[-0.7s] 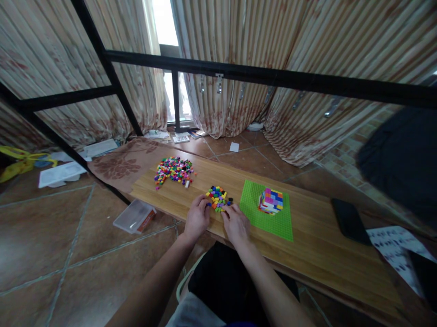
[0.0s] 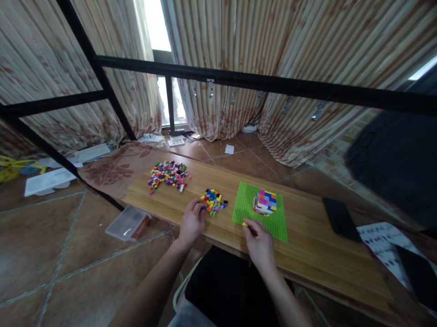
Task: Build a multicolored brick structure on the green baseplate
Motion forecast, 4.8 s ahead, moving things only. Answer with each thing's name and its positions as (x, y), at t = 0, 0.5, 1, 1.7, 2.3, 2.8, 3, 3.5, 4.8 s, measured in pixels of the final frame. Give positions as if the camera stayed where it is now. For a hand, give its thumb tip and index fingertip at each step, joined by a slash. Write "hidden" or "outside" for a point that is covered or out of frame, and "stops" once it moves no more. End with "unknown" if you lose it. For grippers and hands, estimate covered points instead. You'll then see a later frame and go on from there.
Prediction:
yellow brick: (244, 223) (266, 215) (272, 209) (270, 239) (287, 235) (288, 236) (287, 236) (286, 236) (287, 232)
black brick: (225, 202) (225, 202) (225, 202) (245, 203) (266, 205) hidden hidden hidden hidden
left hand: (204, 210)/(207, 207) (204, 209)/(207, 206) (204, 208)/(206, 205) (225, 200)/(225, 201) (266, 208)/(272, 205) (269, 205)/(272, 204) (270, 205)/(272, 204) (271, 204)/(272, 205) (264, 207)/(273, 201)
right hand: (245, 225)/(241, 222) (270, 218)/(264, 214) (273, 211)/(268, 209) (275, 244)/(270, 239) (292, 238)/(288, 234) (293, 238)/(289, 235) (292, 238)/(288, 235) (292, 239)/(286, 235) (293, 235)/(288, 231)

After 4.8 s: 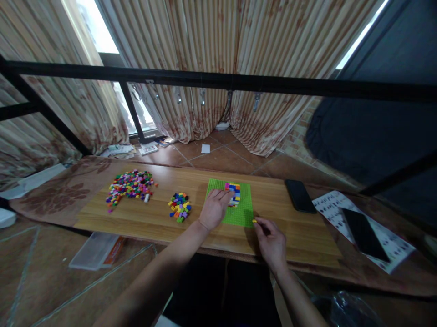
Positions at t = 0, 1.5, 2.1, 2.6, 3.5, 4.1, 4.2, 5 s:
yellow brick: (254, 221) hidden hidden (237, 198) stops
black brick: hidden hidden hidden (240, 210) (248, 212) (255, 206) (255, 205) (231, 197)
left hand: (228, 201)/(236, 194) (222, 214)/(225, 195) (223, 215)/(225, 196) (222, 215)/(225, 197) (225, 212)/(237, 196) (224, 212)/(237, 197) (224, 212)/(237, 197) (212, 214)/(215, 198)
right hand: (256, 223)/(254, 220) (233, 198)/(230, 199) (232, 198)/(230, 200) (253, 209)/(249, 205) (247, 212)/(245, 211) (257, 204)/(255, 203) (257, 204)/(256, 202) (231, 198)/(226, 198)

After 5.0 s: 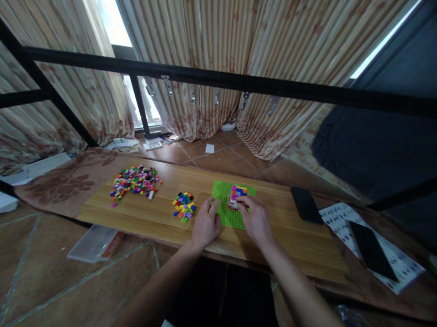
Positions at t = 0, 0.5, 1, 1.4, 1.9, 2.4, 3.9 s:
left hand: (217, 217)/(221, 200) (218, 217)/(221, 201) (217, 218)/(222, 202) (224, 218)/(234, 200) (222, 215)/(230, 196) (162, 216)/(163, 206) (177, 221)/(184, 212)
right hand: (239, 202)/(234, 201) (235, 199)/(231, 199) (235, 199)/(232, 200) (238, 200)/(235, 202) (246, 201)/(242, 197) (272, 234)/(270, 231) (270, 236)/(269, 232)

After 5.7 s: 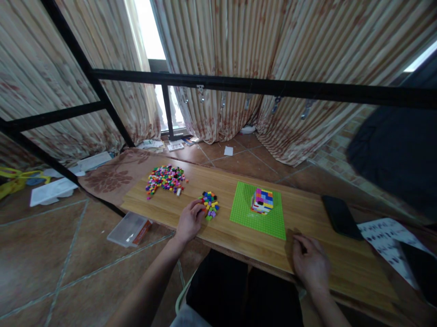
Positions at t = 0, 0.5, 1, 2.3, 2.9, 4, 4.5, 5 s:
small reddish brick: hidden (199, 211) (195, 210) hidden (253, 201) (257, 198) (256, 198) (255, 196)
left hand: (205, 211)/(207, 211) (202, 211)/(206, 209) (197, 210)/(200, 205) (219, 203)/(222, 205) (253, 203)/(256, 194) (255, 203)/(259, 195) (257, 198)/(254, 193) (258, 197)/(255, 194)

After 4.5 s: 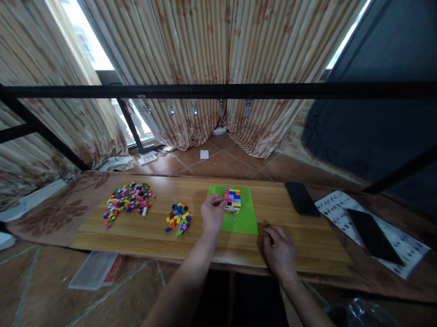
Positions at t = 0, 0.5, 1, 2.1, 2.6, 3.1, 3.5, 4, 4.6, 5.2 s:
green baseplate with multicolored brick structure: (231, 210) (231, 210) (231, 210) (220, 218) stops
left hand: (226, 201)/(222, 196) (226, 200)/(223, 197) (193, 228)/(187, 210) (189, 213)/(185, 206) (194, 211)/(195, 202) (219, 207)/(218, 198) (220, 207)/(220, 198) (192, 227)/(199, 225) (178, 251)/(182, 248) (158, 229)/(163, 216)
right hand: (266, 234)/(261, 231) (266, 234)/(261, 231) (260, 222)/(261, 214) (219, 213)/(223, 193) (233, 202)/(236, 190) (228, 200)/(226, 195) (229, 201)/(226, 196) (208, 192)/(213, 184) (204, 197)/(209, 191) (210, 229)/(205, 215)

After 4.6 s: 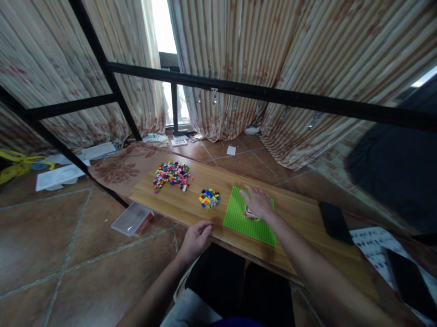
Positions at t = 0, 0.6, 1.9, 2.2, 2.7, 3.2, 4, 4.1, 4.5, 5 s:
orange brick: hidden hidden (245, 197) (260, 192) (253, 196) stops
left hand: (213, 228)/(214, 227) (196, 205)/(201, 196) (197, 201)/(204, 196) stops
right hand: (241, 190)/(243, 186) (244, 219)/(242, 207) (245, 200)/(244, 198) (261, 195)/(258, 193) (256, 197)/(252, 196) (254, 195)/(252, 196) (263, 196)/(261, 192) (250, 206)/(246, 203) (214, 223)/(209, 221) (215, 206)/(211, 204)

